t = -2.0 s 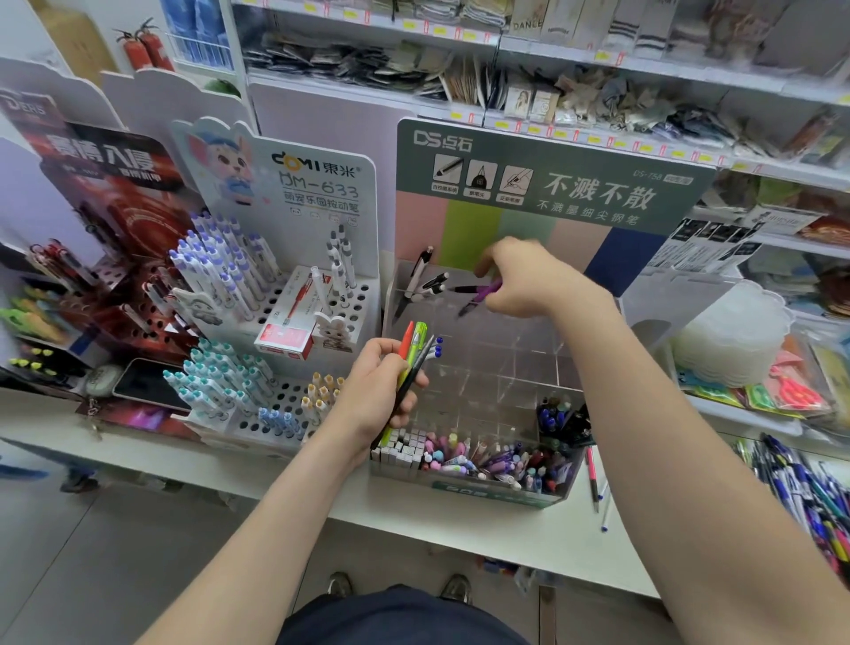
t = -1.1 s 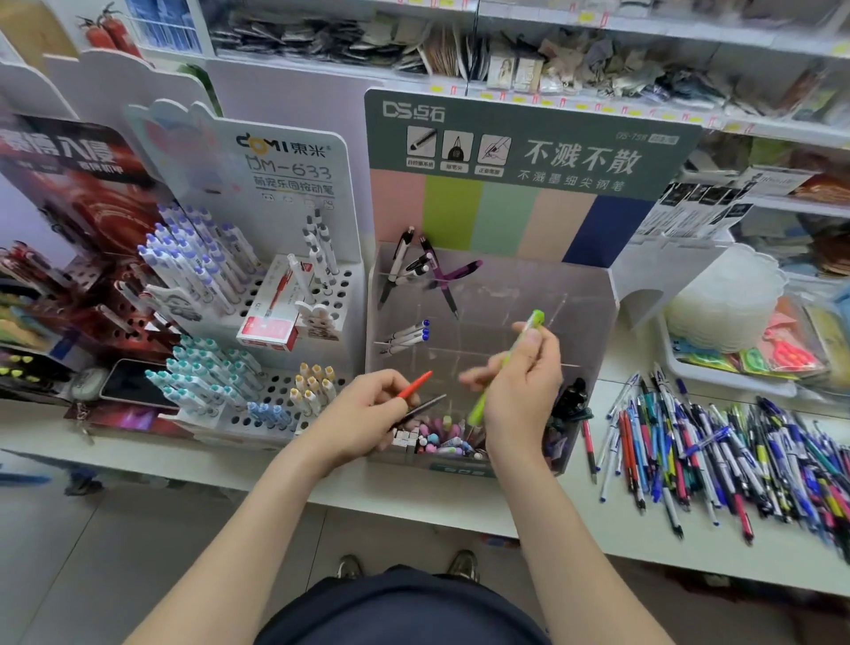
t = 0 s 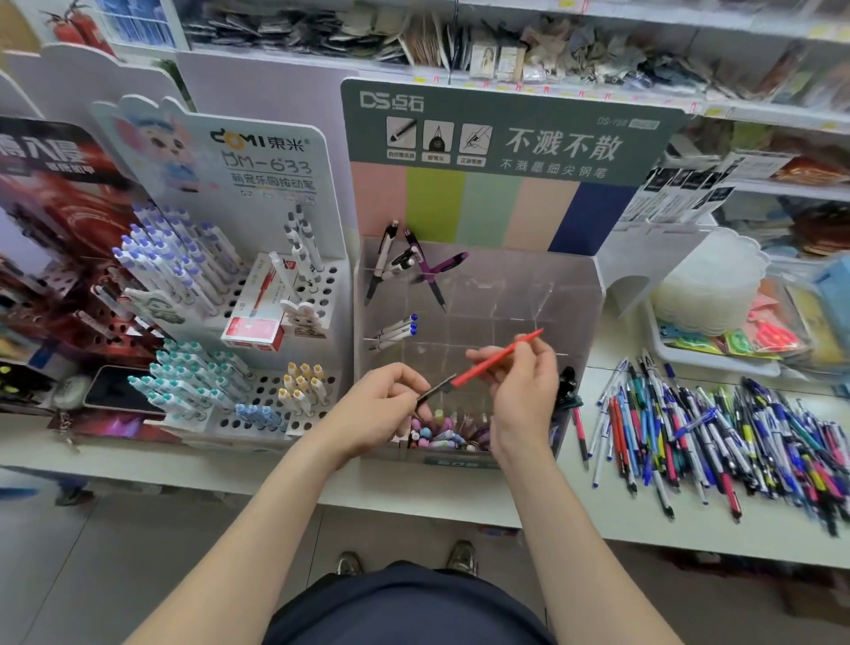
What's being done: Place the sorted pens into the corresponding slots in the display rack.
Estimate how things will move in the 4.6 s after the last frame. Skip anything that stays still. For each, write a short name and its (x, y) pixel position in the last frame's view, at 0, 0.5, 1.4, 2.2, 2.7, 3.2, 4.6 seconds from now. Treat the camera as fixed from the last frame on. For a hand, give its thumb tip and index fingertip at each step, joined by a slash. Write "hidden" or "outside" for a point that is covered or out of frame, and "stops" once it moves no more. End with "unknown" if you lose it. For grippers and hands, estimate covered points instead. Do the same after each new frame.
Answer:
red pen: (494, 359) (476, 405) hidden (475, 387) stops
black pen: (422, 396) (400, 398) (431, 350) (481, 343) stops
left hand: (401, 403)/(421, 393) (386, 411)/(403, 390) (424, 358)/(421, 333) (431, 386)/(447, 375) (536, 444)/(552, 450) (619, 480)/(592, 456) (609, 450)/(618, 448)
right hand: (518, 346)/(507, 338) (489, 411)/(472, 391) (442, 383)/(433, 370) (506, 384)/(525, 346) (613, 453)/(593, 442) (664, 500)/(670, 500) (623, 461)/(614, 455)

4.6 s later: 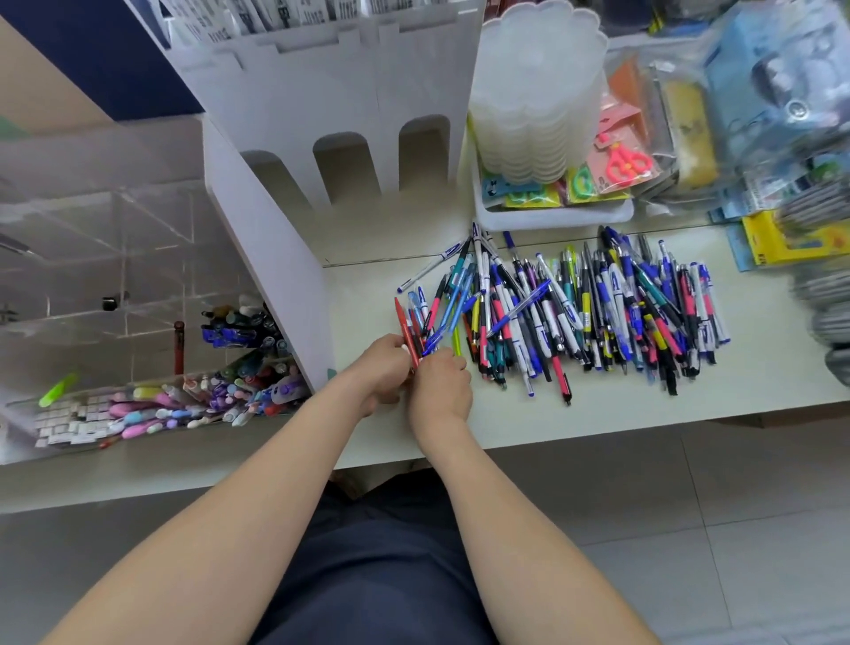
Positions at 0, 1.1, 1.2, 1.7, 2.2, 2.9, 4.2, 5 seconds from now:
bunch of red, white and blue pens: (414, 340) (422, 358) (425, 347) (479, 299) (457, 353) (382, 396) outside outside
light blue pen: hidden hidden hidden hidden hidden hidden (10, 469) (25, 391)
pair of white pens with blue caps: hidden hidden hidden hidden hidden hidden (34, 491) outside
left hand: (409, 368)/(426, 360) (436, 336)/(437, 338) (427, 318)/(430, 320) (505, 318)/(495, 292) (490, 392)/(477, 364) (432, 394)/(428, 384) (9, 554)/(27, 524) outside
right hand: (443, 368)/(440, 360) (433, 401)/(432, 396) (457, 361)/(436, 379) (479, 316)/(455, 293) (521, 256)/(488, 249) (407, 332)/(406, 338) outside (8, 321)/outside

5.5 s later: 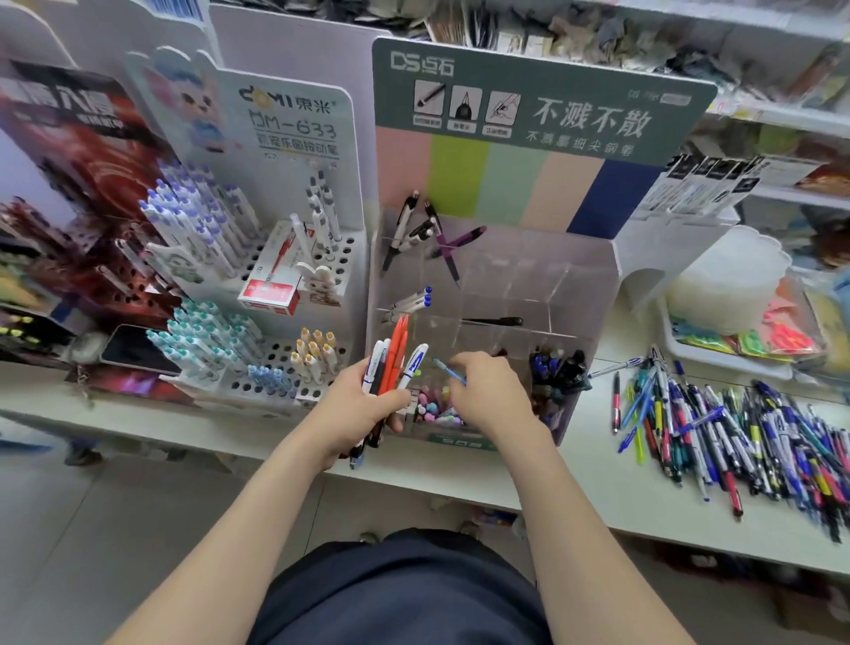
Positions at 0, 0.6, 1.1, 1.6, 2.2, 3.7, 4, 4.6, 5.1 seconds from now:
bunch of red, white and blue pens: (385, 382) (415, 362) (408, 359) (386, 356) (417, 359) (457, 372) (451, 374) (447, 350) (422, 329)
pair of white pens with blue caps: (410, 368) (449, 343) (475, 311) (448, 300) hidden (453, 311) stops
pair of white pens: (375, 366) (396, 341) (398, 338) (373, 336) (410, 337) (499, 337) (495, 337) (512, 300) (491, 289)
pair of orange-red pens: (394, 355) (426, 328) (424, 329) (394, 324) (431, 328) (461, 378) (456, 382) (456, 354) (433, 321)
left hand: (410, 395)/(403, 386) (437, 379)/(445, 371) (429, 381)/(437, 350) (414, 365)/(405, 345) (447, 370)/(443, 347) (462, 403)/(479, 329) (453, 410)/(470, 345) (444, 388)/(454, 354) (428, 361)/(429, 333)
right hand: (459, 383)/(448, 368) (443, 334)/(432, 358) (494, 280)/(471, 301) (468, 313)/(471, 318) (450, 290)/(446, 272) (486, 356)/(476, 365) (482, 360)/(468, 365) (490, 304)/(492, 323) (472, 289)/(485, 281)

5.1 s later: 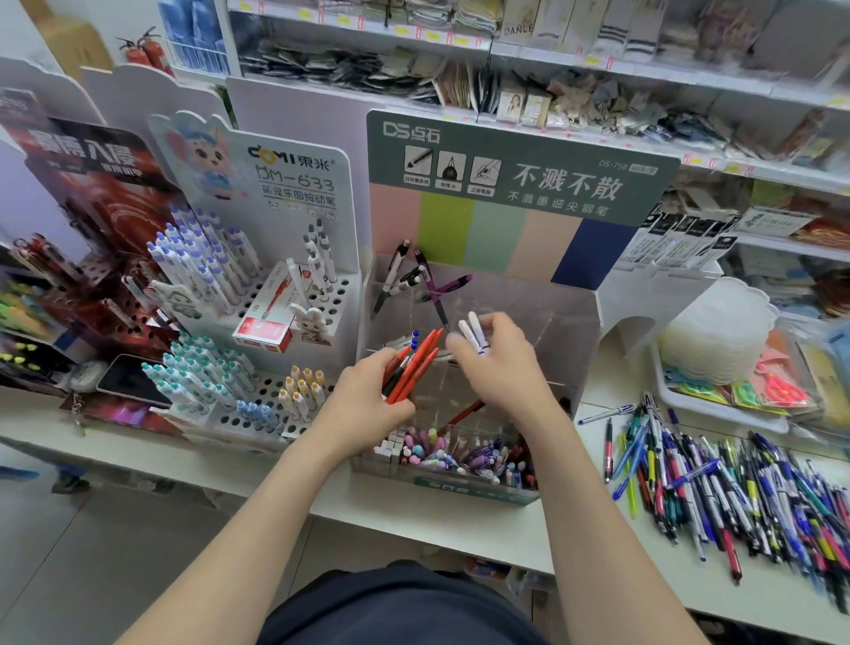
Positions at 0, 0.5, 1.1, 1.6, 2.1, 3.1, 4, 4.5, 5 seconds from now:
bunch of red, white and blue pens: (406, 372) (405, 340) (424, 371) (415, 397) (398, 423) (409, 431) (419, 435) (415, 434) (417, 422)
pair of white pens: (474, 335) (448, 337) stops
pair of orange-red pens: (417, 364) (413, 330) (439, 355) (514, 359) (473, 413) (462, 415) stops
light blue pen: hidden hidden hidden (421, 401) (400, 433) (411, 441) (423, 436) (419, 437) (422, 425)
left hand: (410, 404)/(413, 376) (421, 365)/(417, 347) (444, 396)/(447, 368) (450, 376)/(442, 396) (418, 407)/(424, 416) (434, 432)/(435, 416) (435, 427)/(444, 420) (433, 420)/(440, 419) (441, 410)/(448, 401)
right hand: (455, 335)/(469, 327) (470, 347)/(461, 331) (474, 322)/(464, 322) (532, 328)/(508, 332) (489, 427)/(487, 428) (487, 399)/(480, 387) (498, 415)/(481, 403) (494, 401)/(484, 380) (485, 391)/(475, 396)

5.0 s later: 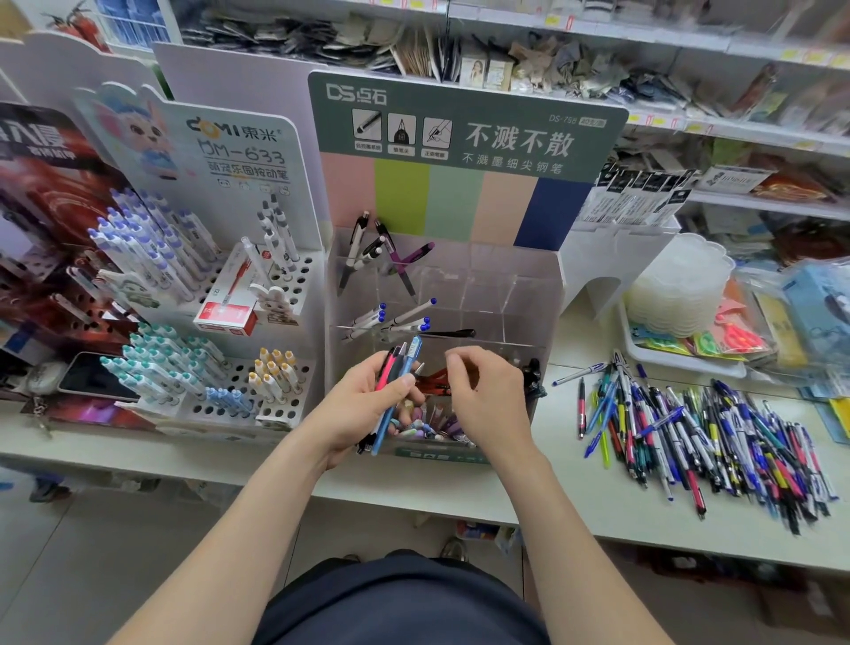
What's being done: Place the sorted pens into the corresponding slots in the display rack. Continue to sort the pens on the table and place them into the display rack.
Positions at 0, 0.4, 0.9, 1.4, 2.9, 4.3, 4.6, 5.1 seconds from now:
bunch of red, white and blue pens: (389, 392) (366, 388) (323, 380) (350, 377) (324, 274) hidden hidden hidden
light blue pen: (394, 395) (449, 362) (400, 373) hidden (382, 382) stops
pink and black pen: (384, 374) (364, 376) (316, 365) (346, 358) (328, 279) (456, 268) stops
left hand: (411, 378)/(419, 370) (382, 371)/(394, 391) (323, 380)/(347, 362) (362, 361)/(379, 346) (343, 279)/(341, 247) (490, 381)/(501, 382) (598, 429)/(612, 430) (589, 406)/(589, 394)
right hand: (455, 357)/(445, 363) (460, 318)/(448, 315) (406, 376)/(399, 355) (376, 350)/(369, 347) (381, 218)/(354, 210) (578, 384)/(553, 369) (628, 435)/(612, 428) (658, 421)/(664, 452)

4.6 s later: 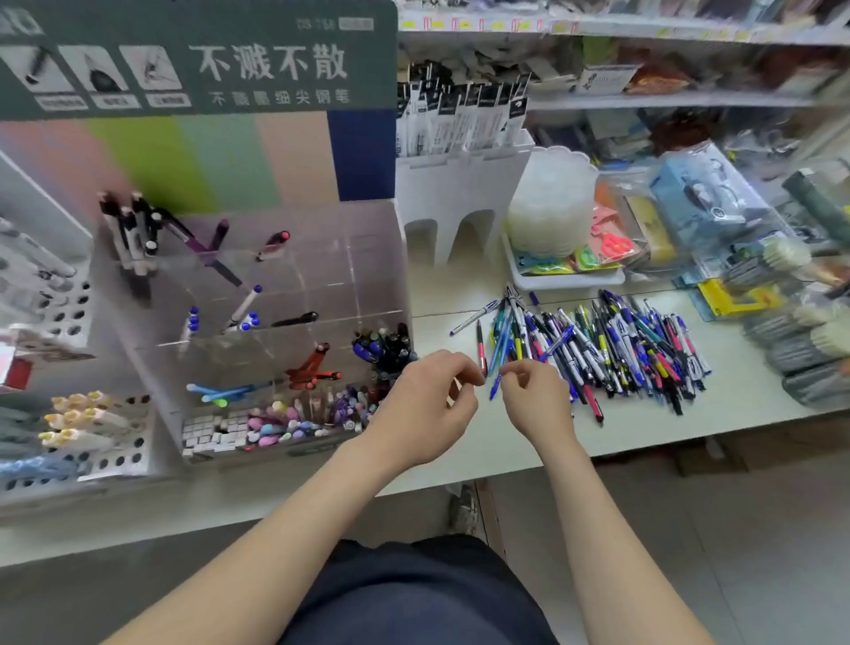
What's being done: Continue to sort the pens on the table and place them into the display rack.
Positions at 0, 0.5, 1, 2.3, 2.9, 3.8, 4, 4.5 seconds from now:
bunch of mostly blue pens: (503, 343) (503, 343) (503, 343) (490, 361) (481, 365) (485, 374) stops
left hand: (466, 387)/(480, 385) (483, 349)/(483, 337) (458, 335)/(459, 322) (485, 351)/(463, 338) (469, 368)/(448, 354) (459, 380)/(455, 383) (465, 398)/(459, 391) (474, 378)/(462, 370)
right hand: (511, 376)/(498, 372) (549, 347)/(558, 376) (540, 341)/(544, 358) (516, 383)/(518, 374) (477, 399)/(501, 383) (477, 422)/(507, 373) (487, 412)/(508, 373) (500, 431)/(511, 386)

